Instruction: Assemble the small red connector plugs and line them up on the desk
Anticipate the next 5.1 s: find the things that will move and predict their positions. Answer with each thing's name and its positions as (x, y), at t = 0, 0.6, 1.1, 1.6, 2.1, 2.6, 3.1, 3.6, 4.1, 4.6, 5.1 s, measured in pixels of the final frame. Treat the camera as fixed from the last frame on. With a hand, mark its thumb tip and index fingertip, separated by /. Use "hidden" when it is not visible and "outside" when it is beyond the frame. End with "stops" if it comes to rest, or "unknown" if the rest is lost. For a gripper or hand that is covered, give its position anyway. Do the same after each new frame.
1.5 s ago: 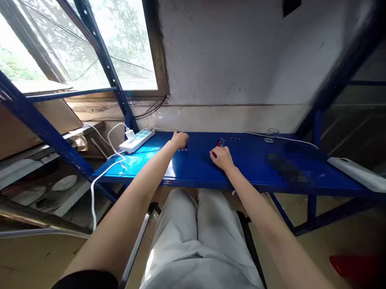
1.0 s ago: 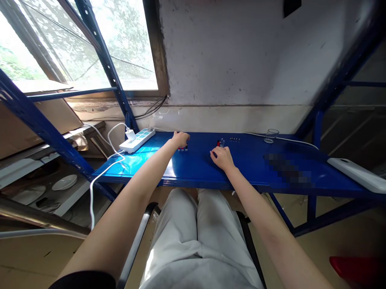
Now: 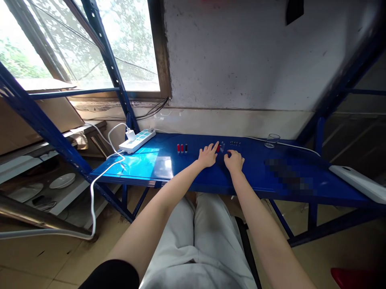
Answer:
red connector housing: (218, 149) (217, 150) (216, 150) (211, 150) (206, 155) (203, 154) (203, 153) (202, 154) (210, 156) (215, 154) (203, 147)
left hand: (216, 154)/(218, 142) (215, 153)/(218, 147) (214, 151)/(215, 150) (208, 150)/(209, 150) (203, 155)/(204, 153) (200, 154)/(201, 153) (199, 154)/(200, 152) (199, 153)/(199, 152) (207, 155)/(207, 154) (213, 155)/(214, 153) (205, 145)/(204, 145)
right hand: (227, 154)/(227, 152) (224, 156)/(222, 153) (223, 157)/(221, 153) (219, 156)/(219, 153) (217, 154)/(219, 151) (215, 154)/(216, 157) (216, 152)/(217, 155) (215, 153)/(216, 155) (214, 153)/(214, 156) (219, 150)/(216, 153) (220, 150)/(218, 152)

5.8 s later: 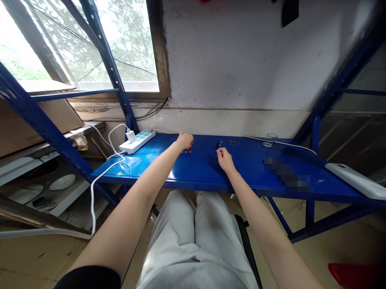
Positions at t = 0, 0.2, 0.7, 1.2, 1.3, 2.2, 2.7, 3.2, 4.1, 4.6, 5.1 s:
black connector housing: (218, 145) (218, 145) (218, 145) (218, 145) (218, 145) (218, 145) (212, 146) (208, 155) stops
left hand: (189, 146)/(191, 147) (191, 146)/(191, 147) (191, 147)/(193, 145) (205, 150)/(208, 148) (209, 153)/(211, 152) (202, 154)/(204, 156) (202, 154)/(204, 154) (206, 158)/(208, 153) (201, 153)/(201, 153) (205, 155)/(203, 155) (205, 155)/(203, 154)
right hand: (218, 150)/(217, 153) (217, 150)/(217, 153) (218, 151)/(216, 153) (218, 151)/(216, 153) (218, 151)/(216, 153) (215, 150)/(222, 148) (210, 149)/(212, 151) (211, 155)/(208, 153) (209, 154)/(209, 154) (207, 156)/(206, 149) (208, 155)/(208, 153)

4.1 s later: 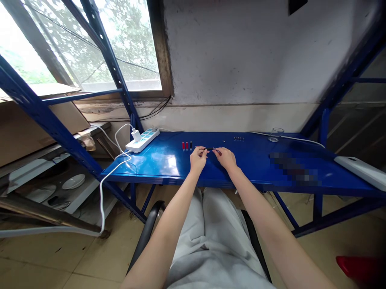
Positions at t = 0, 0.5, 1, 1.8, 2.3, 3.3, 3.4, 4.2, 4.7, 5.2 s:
black connector housing: (214, 150) (213, 151) (212, 150) (207, 144) (207, 145) (207, 145) (207, 145) (208, 145) (211, 144) (213, 145)
left hand: (207, 150)/(206, 149) (211, 152)/(208, 151) (210, 152)/(208, 151) (197, 149)/(198, 150) (205, 150)/(206, 153) (196, 147)/(197, 152) (196, 147)/(197, 152) (197, 149)/(198, 153) (197, 149)/(198, 154) (203, 149)/(202, 145)
right hand: (214, 151)/(214, 151) (213, 152)/(211, 145) (213, 151)/(213, 149) (206, 150)/(208, 149) (219, 153)/(218, 155) (217, 155)/(215, 156) (215, 154)/(214, 155) (206, 149)/(208, 149) (209, 147)/(210, 147) (212, 149)/(212, 148)

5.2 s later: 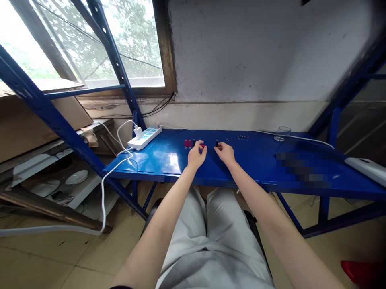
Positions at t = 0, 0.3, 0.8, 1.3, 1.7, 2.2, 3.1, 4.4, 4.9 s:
black connector housing: (217, 143) (211, 146) (210, 146) (211, 148) (211, 147) (211, 148) (208, 148) (207, 146) (202, 146)
left hand: (206, 147)/(205, 143) (209, 148)/(208, 141) (207, 148)/(207, 146) (209, 150)/(208, 147) (208, 149)/(208, 147) (207, 148)/(207, 147) (204, 145)/(206, 154) (204, 144)/(204, 150) (200, 143)/(200, 147)
right hand: (215, 147)/(216, 146) (214, 148)/(212, 147) (215, 146)/(211, 144) (217, 143)/(216, 154) (217, 142)/(215, 153) (217, 142)/(214, 152) (216, 143)/(214, 154) (217, 143)/(216, 152) (210, 148)/(209, 147)

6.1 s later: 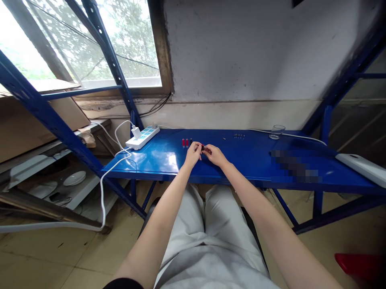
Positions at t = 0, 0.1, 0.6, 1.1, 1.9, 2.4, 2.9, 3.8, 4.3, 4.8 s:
black connector housing: (203, 149) (203, 149) (218, 140) stops
right hand: (203, 151)/(204, 153) (203, 150)/(205, 152) (217, 142)/(218, 145) (221, 142)/(222, 143) (225, 144)/(226, 143) (204, 148)/(203, 144) (203, 145)/(203, 147) (205, 148)/(201, 148) (210, 143)/(210, 148) (213, 142)/(210, 150)

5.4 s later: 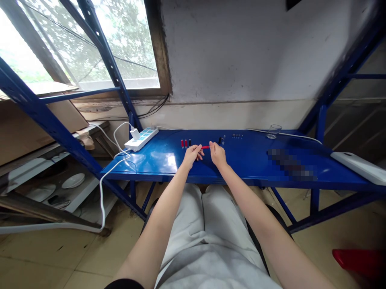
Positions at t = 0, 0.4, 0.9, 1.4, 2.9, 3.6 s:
red connector housing: (206, 147) (200, 146) (204, 148) (204, 150) (224, 144) (222, 142)
right hand: (211, 143)/(212, 152) (209, 143)/(211, 150) (206, 147)/(206, 148) (202, 153)/(203, 154) (221, 146)/(223, 147) (220, 145)/(221, 145)

